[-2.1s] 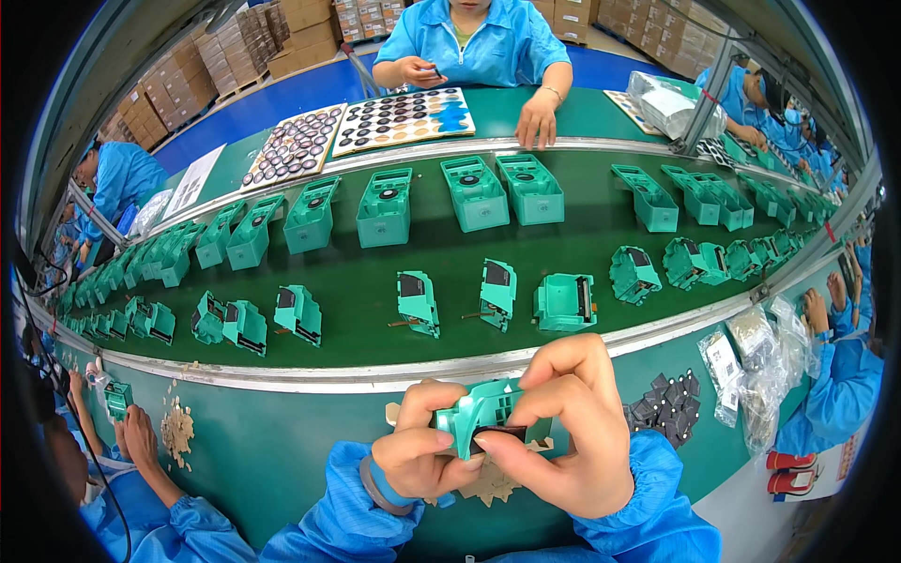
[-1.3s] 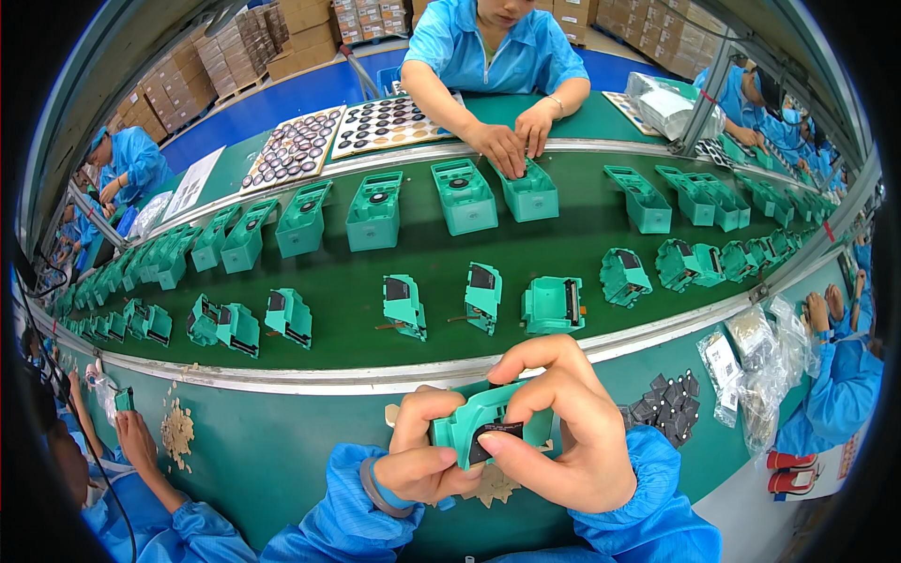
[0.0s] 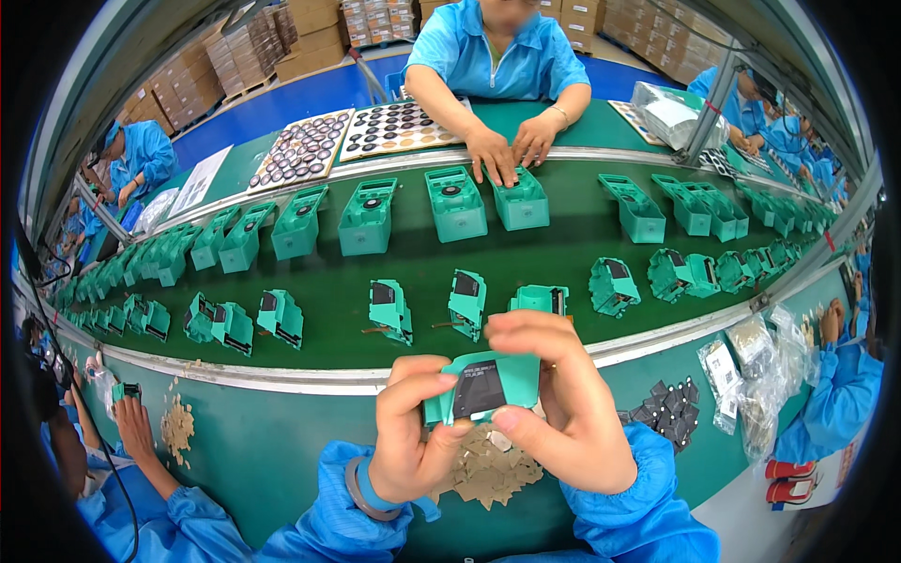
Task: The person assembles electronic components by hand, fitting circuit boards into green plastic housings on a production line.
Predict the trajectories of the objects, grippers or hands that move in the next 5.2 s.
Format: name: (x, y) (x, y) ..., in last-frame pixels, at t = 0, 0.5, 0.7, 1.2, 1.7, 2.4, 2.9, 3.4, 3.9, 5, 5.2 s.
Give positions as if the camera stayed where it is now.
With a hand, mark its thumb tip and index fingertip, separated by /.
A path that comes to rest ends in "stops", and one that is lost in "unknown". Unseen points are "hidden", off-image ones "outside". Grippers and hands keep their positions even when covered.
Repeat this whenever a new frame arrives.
green plastic housing: (481, 390) (482, 408) (489, 404) (508, 402) (522, 405) (308, 296) (340, 297) stops
black flexible circuit board: (479, 388) (500, 389) (508, 385) (525, 399) (530, 397) (293, 291) (330, 295) stops
black flexible circuit board: hidden hidden hidden hidden hidden hidden hidden (655, 416) (629, 451) (577, 427) (580, 428)
tan backing paper: hidden hidden hidden hidden hidden hidden hidden hidden (627, 453) (576, 425) (578, 425)
left hand: (474, 426)/(437, 378) (491, 433)/(464, 360) (503, 429)/(472, 352) (516, 436)/(471, 372) (526, 440)/(483, 377) (305, 309)/(285, 294) (326, 330)/(297, 300) (502, 342)/(514, 317) (617, 479)/(624, 464) (568, 448)/(559, 427) (569, 448)/(556, 428)
right hand: (496, 417)/(500, 337) (494, 429)/(486, 400) (500, 416)/(494, 402) (514, 435)/(536, 414) (523, 445)/(518, 442) (722, 363)/(741, 349) (756, 295)/(748, 282) (655, 420)/(660, 404) (638, 460)/(641, 447) (590, 440)/(591, 424) (594, 440)/(592, 422)

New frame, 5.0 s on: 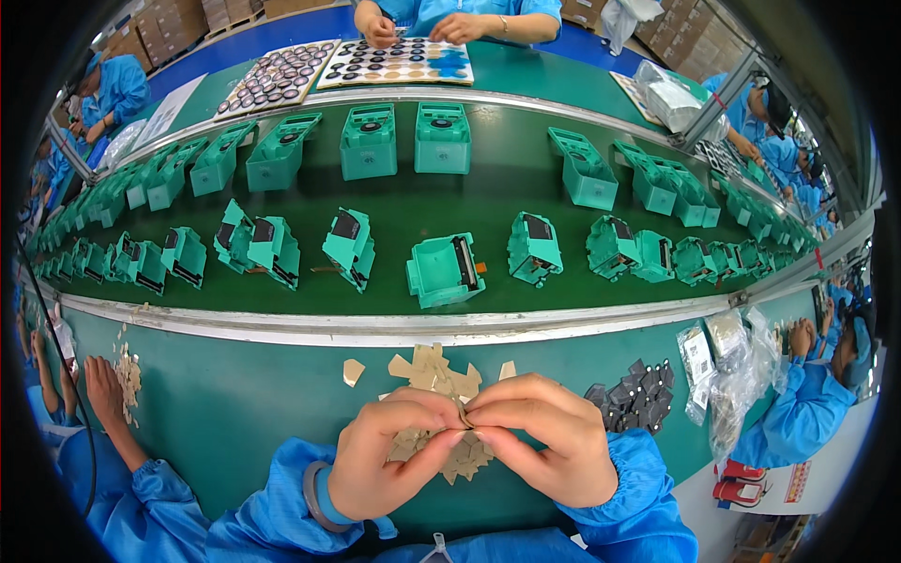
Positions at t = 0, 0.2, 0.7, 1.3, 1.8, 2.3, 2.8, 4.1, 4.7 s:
black flexible circuit board: (465, 417) (468, 419) (479, 421) (489, 413) (505, 410) (509, 410) (520, 408) (555, 389) (564, 401)
tan backing paper: (463, 414) (467, 415) (479, 418) (488, 417) (505, 409) (509, 408) (520, 406) (555, 388) (564, 398)
left hand: (455, 439)/(436, 415) (456, 440)/(431, 415) (463, 438)/(447, 421) (466, 411)/(440, 385) (495, 432)/(497, 419) (495, 420)/(505, 409) (507, 419)/(515, 406) (547, 407)/(552, 390) (550, 409)/(557, 394)
right hand: (482, 435)/(482, 417) (487, 435)/(484, 415) (498, 435)/(494, 417) (505, 416)/(507, 388) (522, 414)/(528, 396) (520, 423)/(522, 404) (531, 418)/(536, 402) (579, 391)/(574, 374) (578, 405)/(580, 386)

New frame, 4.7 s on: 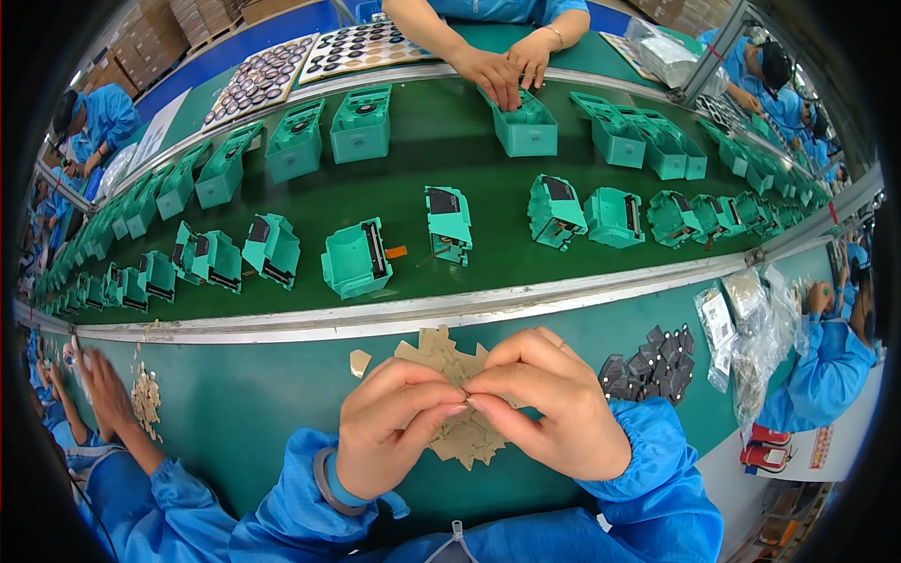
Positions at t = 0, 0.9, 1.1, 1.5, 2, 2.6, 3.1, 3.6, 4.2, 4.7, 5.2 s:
green plastic housing: (356, 259) (356, 259) (356, 259) (338, 264) (296, 267) (564, 416) (569, 409) (573, 407) (580, 400) (587, 388) (598, 358)
black flexible circuit board: (466, 401) (469, 444) (473, 437) (495, 323) (546, 360) (613, 375) (603, 368) (608, 368) (613, 369) (614, 361) (601, 404)
left hand: (457, 409)/(458, 393) (454, 452)/(433, 350) (459, 425)/(450, 359) (308, 312)/(323, 271) (287, 321)/(272, 277) (575, 420)/(575, 362) (571, 408)/(568, 354) (575, 394)/(569, 350) (584, 387)/(576, 343) (596, 389)/(581, 340) (595, 401)/(566, 359)
right hand: (484, 407)/(477, 387) (496, 403)/(478, 395) (487, 438)/(484, 426) (521, 349)/(522, 312) (538, 376)/(558, 359) (599, 392)/(636, 366) (577, 382)/(619, 368) (588, 376)/(611, 365) (591, 372)/(616, 360) (593, 373)/(624, 355) (606, 408)/(612, 421)

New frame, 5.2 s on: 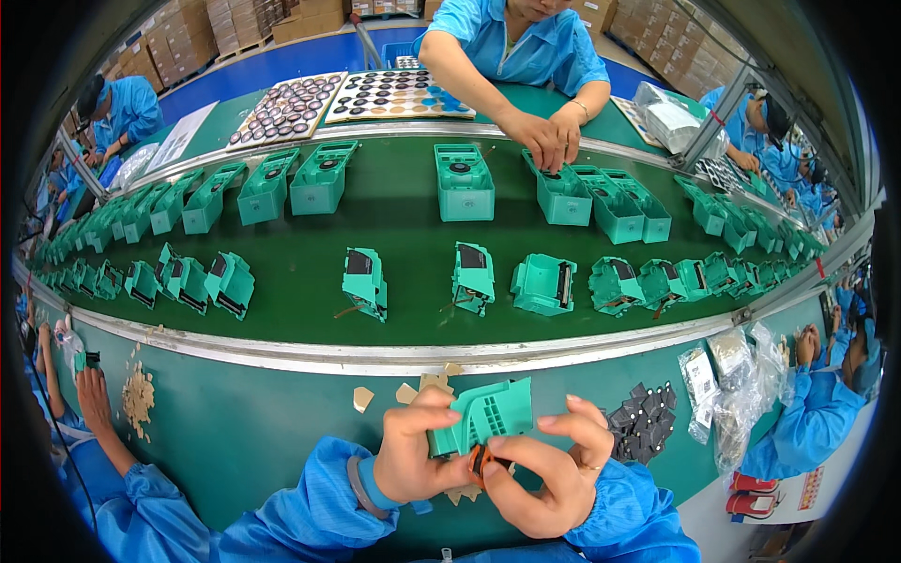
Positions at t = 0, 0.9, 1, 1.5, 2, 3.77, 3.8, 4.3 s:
green plastic housing: (481, 419) (521, 437) (517, 439) (536, 436) (542, 435) (449, 397) (405, 376) (272, 278)
black flexible circuit board: (483, 462) (546, 451) (549, 451) (565, 446) (581, 439) (428, 408) (379, 384) hidden
left hand: (486, 458)/(448, 415) (508, 484)/(495, 444) (510, 488)/(492, 446) (520, 486)/(498, 452) (512, 481)/(501, 434) (434, 436)/(421, 388) (378, 407)/(370, 365) (286, 298)/(263, 271)
right hand: (493, 467)/(487, 479) (523, 468)/(548, 450) unknown

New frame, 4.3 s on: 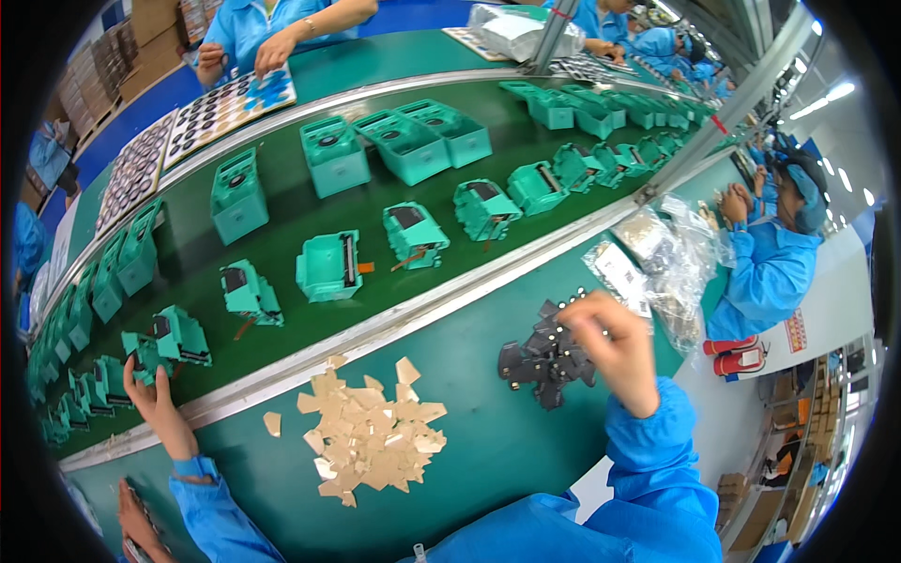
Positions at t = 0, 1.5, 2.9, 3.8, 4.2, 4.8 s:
black flexible circuit board: hidden (402, 424) (415, 396) (379, 343) (423, 361) (461, 366)
tan backing paper: hidden (410, 431) (415, 393) (434, 377) (443, 370) (462, 357)
left hand: (155, 369)/(133, 354) (406, 467)/(411, 443) (413, 406)/(406, 396) (372, 371)/(371, 357) (442, 386)/(421, 354) (449, 388)/(447, 368)
right hand: (573, 326)/(568, 320) (420, 428)/(405, 416) (437, 401)/(424, 388) (473, 395)/(467, 395) (458, 376)/(453, 357) (494, 358)/(492, 333)

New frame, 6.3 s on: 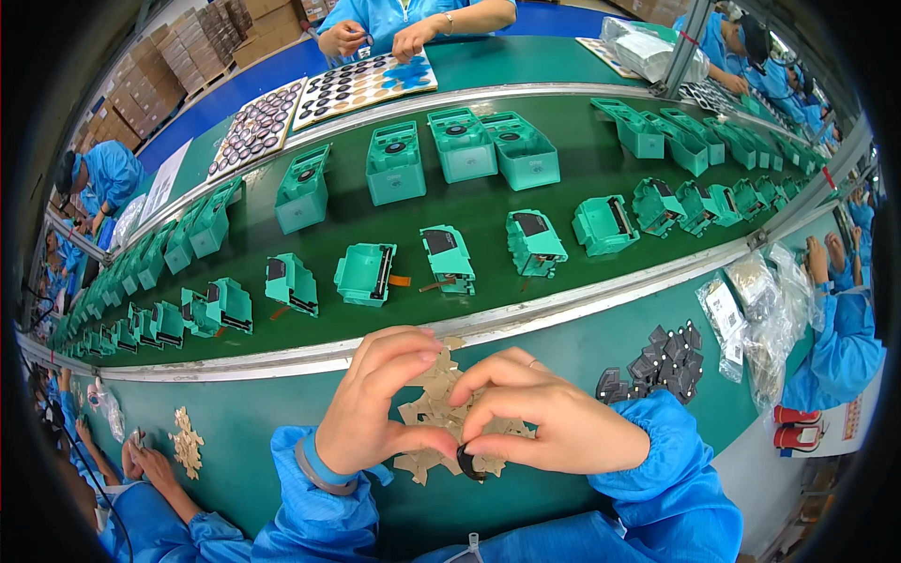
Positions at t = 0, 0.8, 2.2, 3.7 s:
green plastic housing: (365, 273) (358, 288) (574, 403) (602, 383)
black flexible circuit board: (469, 463) (509, 284) (594, 369) (608, 355)
left hand: (460, 453)/(442, 356) (343, 345)/(341, 318) (581, 410)/(569, 358) (601, 380)/(593, 346)
right hand: (479, 452)/(475, 434) (504, 392)/(520, 292) (584, 388)/(618, 344) (604, 366)/(634, 342)

